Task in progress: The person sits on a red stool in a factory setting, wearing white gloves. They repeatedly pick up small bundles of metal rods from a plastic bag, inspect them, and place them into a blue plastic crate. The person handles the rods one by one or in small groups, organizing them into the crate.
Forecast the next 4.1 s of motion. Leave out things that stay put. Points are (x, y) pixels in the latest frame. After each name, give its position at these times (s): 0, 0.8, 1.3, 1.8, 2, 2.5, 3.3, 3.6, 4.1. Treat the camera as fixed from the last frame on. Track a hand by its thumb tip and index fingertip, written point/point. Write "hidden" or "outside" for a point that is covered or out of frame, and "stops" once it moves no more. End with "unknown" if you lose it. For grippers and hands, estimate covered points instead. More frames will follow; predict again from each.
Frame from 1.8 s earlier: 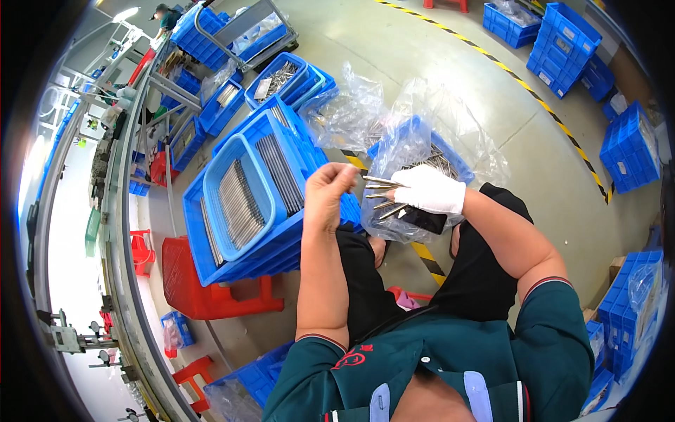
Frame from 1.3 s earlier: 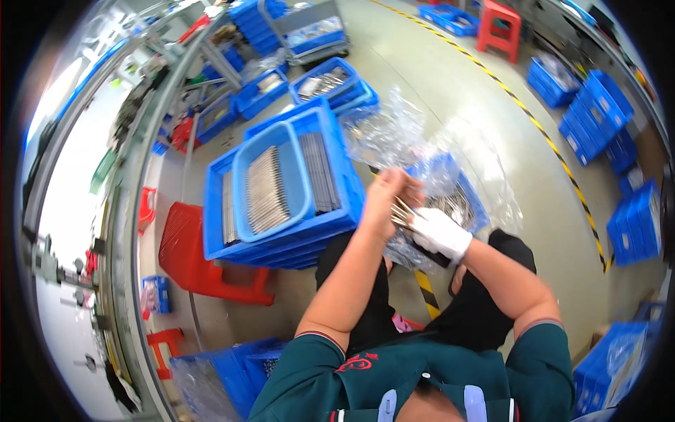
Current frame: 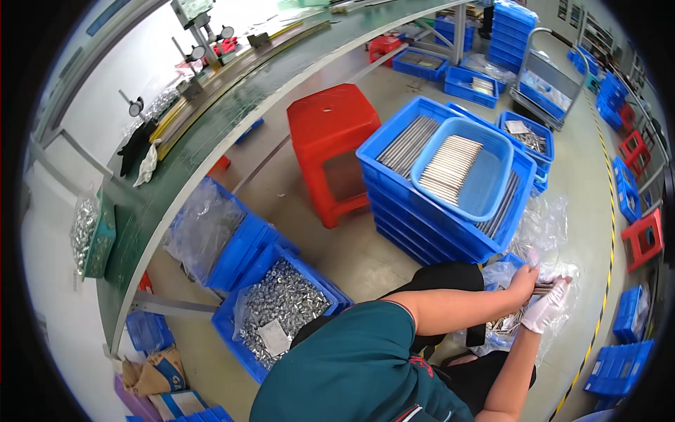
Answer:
bundle of metal rods: (544, 287) (511, 304) (549, 290) (547, 287) (547, 289) (546, 290) (542, 290) (543, 291) (538, 294)
left hand: (538, 265)/(538, 273) (543, 279)/(535, 272) (539, 255)/(536, 264) (542, 267)/(543, 273) (541, 271)/(541, 275) (539, 278)/(538, 276) (538, 279)/(535, 277) (540, 263)/(538, 263) (539, 273)/(536, 274)
right hand: (567, 280)/(556, 280) (524, 292)/(517, 293) (547, 294)/(538, 297) (542, 295)/(538, 300) (542, 296)/(540, 300) (543, 297)/(540, 300) (539, 299)/(539, 303) (540, 298)/(535, 302) (540, 298)/(529, 306)

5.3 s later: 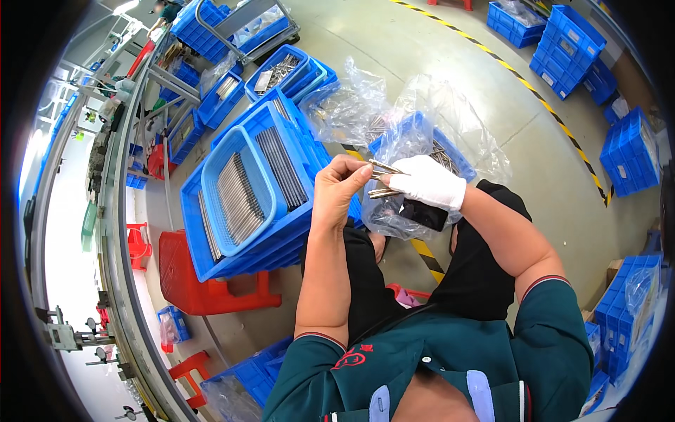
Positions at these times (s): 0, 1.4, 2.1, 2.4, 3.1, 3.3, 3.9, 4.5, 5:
bundle of metal rods: (387, 179) (371, 139) (245, 228) stops
left hand: (370, 168)/(366, 167) (380, 165)/(376, 169) (424, 186)/(420, 174) (425, 185)/(421, 174) (418, 185)/(416, 173) (420, 187)/(418, 174) stops
right hand: (386, 181)/(396, 190) (374, 152)/(374, 156) (256, 226)/(259, 224) (254, 233)/(254, 227) (246, 229)/(243, 232) (241, 225)/(239, 229) (251, 225)/(247, 225) (252, 223)/(251, 225) (249, 224)/(246, 223)

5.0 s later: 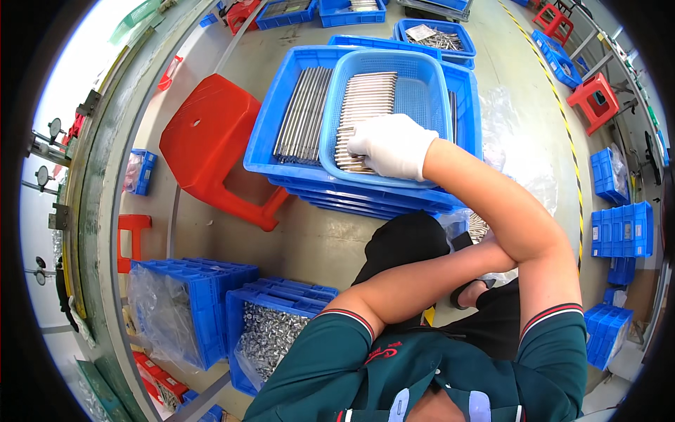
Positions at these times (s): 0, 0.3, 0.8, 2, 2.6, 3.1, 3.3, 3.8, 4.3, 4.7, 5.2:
left hand: (529, 260)/(529, 247) (527, 261)/(528, 247) (527, 268)/(529, 253) (520, 278)/(519, 274) (521, 276)/(521, 275) (522, 276)/(524, 274) (524, 280)/(525, 272) stops
right hand: (371, 156)/(367, 151) (408, 150)/(403, 149) (408, 171)/(401, 169) (386, 148)/(377, 144) (370, 165)/(359, 168) (362, 166)/(356, 168) (400, 146)/(398, 146) (434, 166)/(433, 167) (431, 163)/(429, 165) (436, 171)/(435, 172) (434, 174)/(434, 177)

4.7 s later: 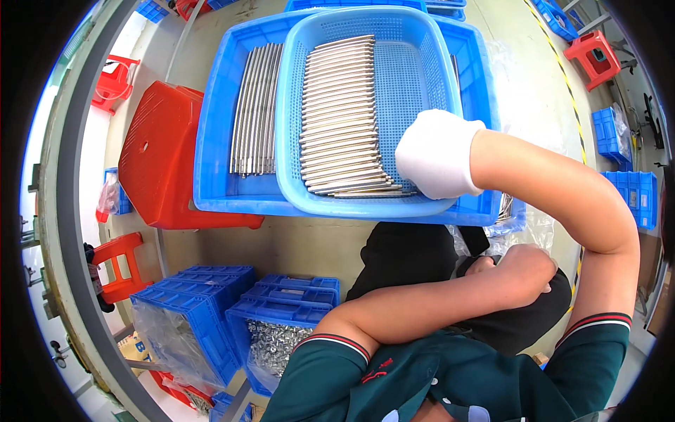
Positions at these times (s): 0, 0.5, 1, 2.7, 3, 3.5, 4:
left hand: (542, 290)/(537, 278) (543, 290)/(538, 277) (542, 291)/(538, 278) (542, 292)/(539, 278) (542, 291)/(539, 278) (540, 285)/(534, 273) (508, 306)/(508, 297)
right hand: (441, 171)/(439, 170) (439, 175)/(438, 175) (433, 183)/(432, 183) (439, 178)/(433, 178) (422, 177)/(420, 178) (435, 130)/(429, 121) (534, 210)/(530, 205)

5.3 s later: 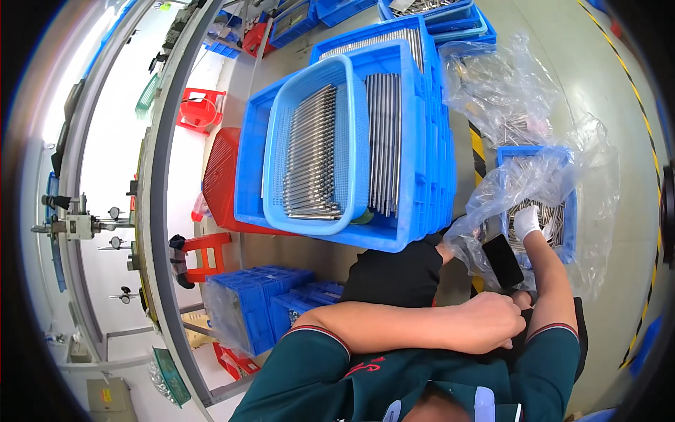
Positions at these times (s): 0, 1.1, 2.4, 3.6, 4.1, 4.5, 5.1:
bundle of metal rods: hidden (527, 269) (535, 265) (533, 255) (520, 261) (520, 260) (505, 271)
left hand: (504, 346)/(505, 331) (533, 237)/(537, 238) (505, 237)/(509, 245) (490, 223)/(495, 221) (501, 242)/(502, 237) (502, 250)/(504, 238) (496, 246)/(499, 239)
right hand: (520, 222)/(522, 218) (525, 290)/(529, 298) (528, 282)/(535, 270) (528, 272)/(528, 265) (518, 279)/(527, 272) (516, 277)/(525, 269) (505, 283)/(504, 290)

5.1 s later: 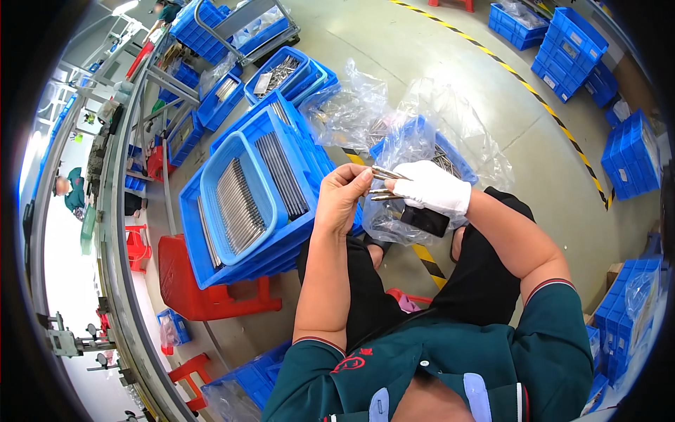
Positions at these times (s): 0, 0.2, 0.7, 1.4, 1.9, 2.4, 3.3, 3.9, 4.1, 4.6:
bundle of metal rods: (388, 183) (389, 184) (388, 187) (392, 195) (394, 191) (405, 181) (402, 170) (397, 160) (393, 176) (393, 210)
left hand: (369, 173)/(371, 171) (373, 177)/(373, 175) (365, 176)/(366, 178) (377, 183)/(375, 184) (382, 182)/(382, 182) (369, 162)/(372, 164) (384, 157)/(398, 147) (373, 145)/(371, 152) (378, 154)/(371, 159) (387, 168)/(378, 169)
right hand: (390, 185)/(400, 196) (391, 188)/(401, 196) (389, 190)/(401, 199) (393, 200)/(403, 204) (396, 200)/(404, 197) (403, 182)/(409, 188) (393, 133)/(389, 138) (399, 143)/(397, 149) (400, 170)/(398, 176) (390, 203)/(385, 209)

